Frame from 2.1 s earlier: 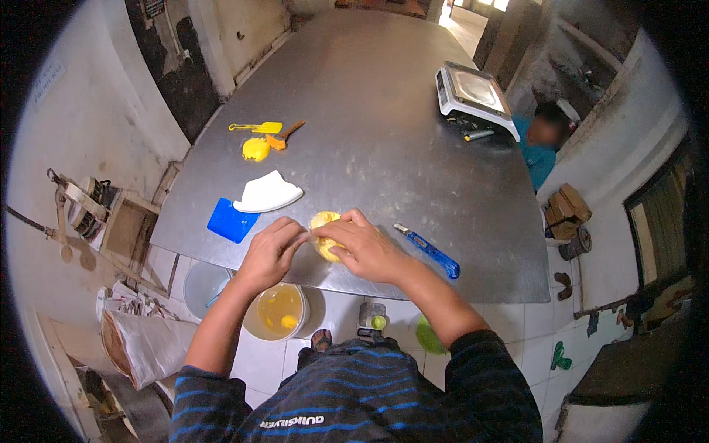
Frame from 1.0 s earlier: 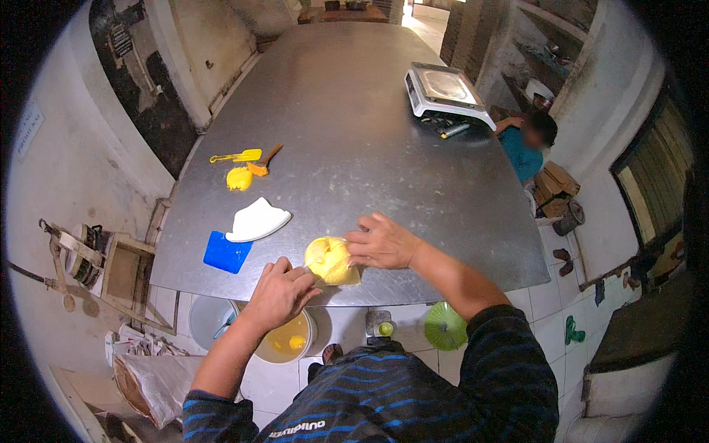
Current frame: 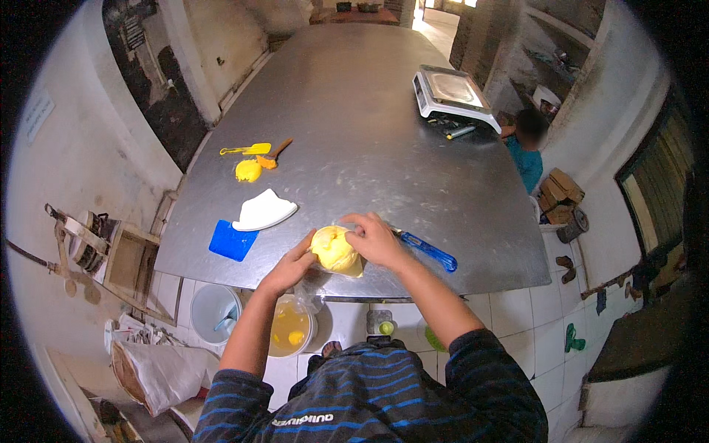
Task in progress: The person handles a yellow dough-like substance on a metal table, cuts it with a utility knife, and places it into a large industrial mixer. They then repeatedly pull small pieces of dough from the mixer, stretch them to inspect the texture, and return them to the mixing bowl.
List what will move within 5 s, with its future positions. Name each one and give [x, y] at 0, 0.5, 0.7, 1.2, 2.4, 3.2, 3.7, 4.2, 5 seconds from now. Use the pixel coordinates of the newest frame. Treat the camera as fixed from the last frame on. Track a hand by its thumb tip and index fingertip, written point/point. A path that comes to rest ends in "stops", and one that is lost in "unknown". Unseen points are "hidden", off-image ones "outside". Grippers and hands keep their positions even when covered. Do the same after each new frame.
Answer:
knotted bag of yellow margarine: [335, 250] [331, 237] [331, 240] [339, 255] [353, 260] [346, 259] [347, 265] [349, 256] [357, 258]
clear plastic bag: [311, 288] [325, 265] [330, 271] [332, 281] [338, 284] [326, 287] [324, 297] [330, 304] [328, 298]
left hand: [314, 255]/[315, 231] [313, 235]/[313, 217] [315, 230]/[318, 221] [316, 231]/[322, 235] [324, 223]/[332, 234] [331, 227]/[324, 237] [333, 245]/[328, 248] [331, 245]/[324, 247] [319, 236]/[320, 252]
right hand: [347, 232]/[348, 219] [344, 220]/[336, 216] [346, 224]/[337, 220] [354, 219]/[351, 233] [368, 229]/[367, 220] [346, 282]/[362, 239] [350, 288]/[355, 242] [348, 279]/[355, 236] [356, 278]/[372, 237]

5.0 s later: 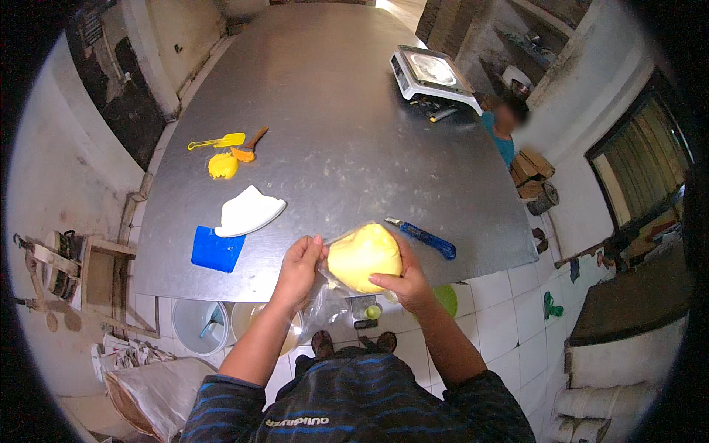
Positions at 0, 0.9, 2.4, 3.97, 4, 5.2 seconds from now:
knotted bag of yellow margarine: [363, 258] [372, 267] [350, 230] stops
clear plastic bag: [328, 299] [261, 343] outside outside outside hidden
left hand: [319, 238]/[323, 256] [231, 404]/[248, 403] outside outside outside [225, 370]/[226, 368]
right hand: [368, 281]/[378, 234] [390, 278]/[379, 242] outside [242, 432]/[238, 422] [243, 434]/[240, 424] [414, 422]/[424, 422]

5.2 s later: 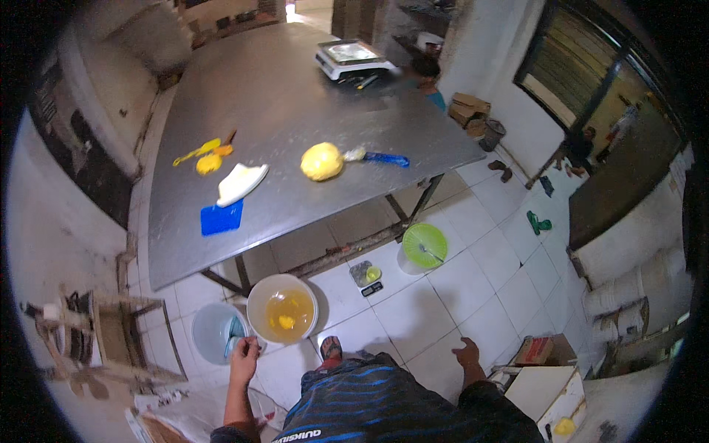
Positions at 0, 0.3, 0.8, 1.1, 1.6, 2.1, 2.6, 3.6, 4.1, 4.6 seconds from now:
knotted bag of yellow margarine: [321, 162] [321, 162] [320, 155] [321, 167] [321, 169] [317, 170] [312, 172] [309, 177] [311, 177] [316, 177]
blue utility knife: [383, 158] [383, 158] [370, 156] [381, 154] [397, 151] [386, 154] [384, 155] [355, 169] stops
left hand: [254, 342]/[255, 342] [266, 233]/[261, 229] [336, 152]/[314, 146] [331, 175]/[327, 156] [323, 156]/[305, 148] [317, 164]/[306, 148] [319, 166]/[310, 156] [309, 156]/[302, 154] [311, 156]/[304, 153] [316, 158]/[310, 154]
right hand: [453, 346]/[461, 342] [453, 269]/[456, 273] [387, 166]/[378, 156] [396, 164]/[390, 155] [403, 159]/[400, 159] [393, 167]/[388, 165] [391, 166]/[387, 166] [364, 180]/[351, 168] [358, 181]/[347, 170] [359, 174]/[346, 166]

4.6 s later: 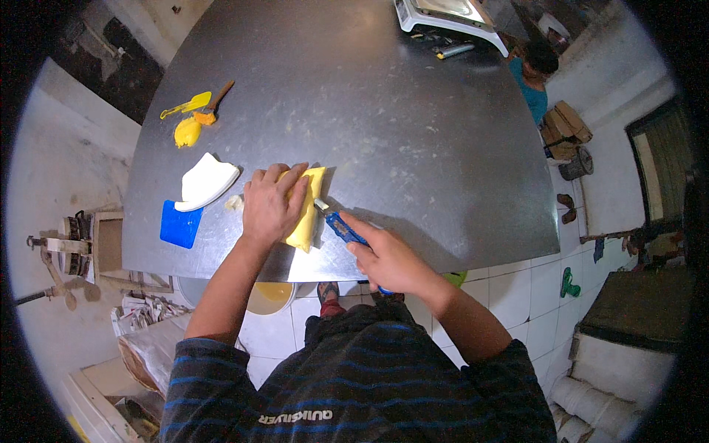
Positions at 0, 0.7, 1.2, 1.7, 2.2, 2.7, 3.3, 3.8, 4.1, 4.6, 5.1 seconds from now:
knotted bag of yellow margarine: [300, 208] [303, 210] [305, 211] [298, 216] [298, 216] [301, 217] [299, 215] [295, 217] [175, 209] [140, 212] [136, 224]
blue utility knife: [346, 233] [339, 254] [338, 274] [352, 233] [346, 227] [359, 212] [434, 156] [453, 189] [471, 198] [458, 194] [318, 249]
left hand: [305, 183]/[304, 168] [305, 183]/[307, 168] [309, 186]/[310, 170] [310, 191]/[309, 177] [309, 190]/[308, 178] [311, 195]/[312, 179] [309, 191]/[308, 176] [293, 250]/[287, 197] [187, 243]/[159, 205] [139, 231]/[115, 220] [292, 413]/[282, 410]
right hand: [352, 249]/[344, 216] [348, 269]/[335, 242] [348, 290]/[330, 264] [376, 260]/[364, 238] [370, 251]/[354, 231] [380, 234]/[365, 212] [458, 182]/[451, 158] [447, 217]/[451, 195] [455, 219]/[465, 198] [453, 215]/[465, 206] [305, 279]/[298, 287]

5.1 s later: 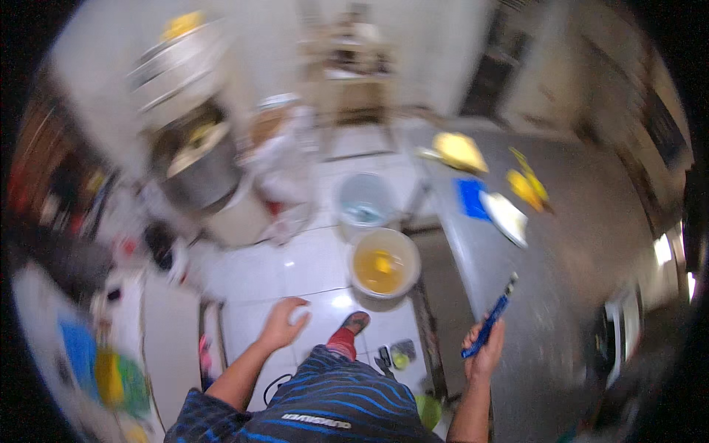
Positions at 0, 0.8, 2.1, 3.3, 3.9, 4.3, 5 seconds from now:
blue utility knife: [491, 321] [158, 327] [132, 345] stops
bag of yellow margarine with loose plastic end: hidden [122, 429] [142, 434] [286, 234] [514, 128] [500, 157] [501, 149]
left hand: [307, 317]/[304, 305] [175, 401]/[175, 399] [154, 434]/[158, 441] [271, 249]/[281, 227] [510, 133]/[503, 131] [501, 161]/[498, 162] [333, 246]/[332, 248]
right hand: [502, 323]/[486, 318] [169, 322]/[172, 322] [256, 332]/[259, 326] [413, 424]/[416, 423] [366, 433]/[366, 433] [352, 432]/[349, 430] [405, 424]/[401, 424]

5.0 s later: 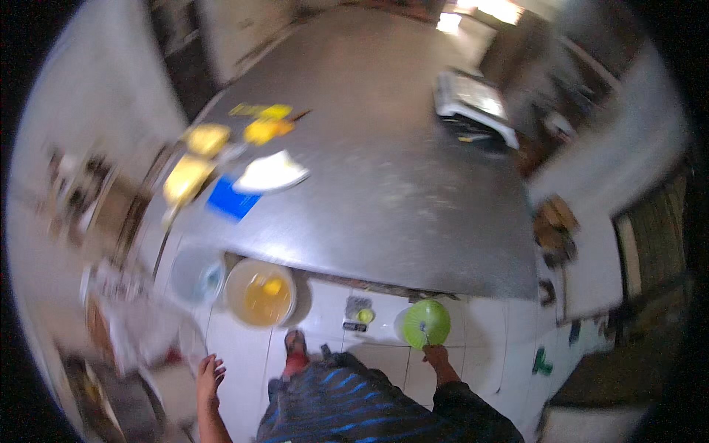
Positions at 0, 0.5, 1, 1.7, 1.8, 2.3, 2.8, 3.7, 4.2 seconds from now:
left hand: [213, 359]/[215, 357] outside outside unknown
right hand: [425, 346]/[423, 348] [389, 330]/[389, 326] [307, 340]/[309, 337] [221, 358]/[225, 354] [216, 355]/[220, 352] [182, 342]/[186, 338] [175, 346]/[180, 343] [129, 420]/[118, 409] [148, 402]/[146, 400]

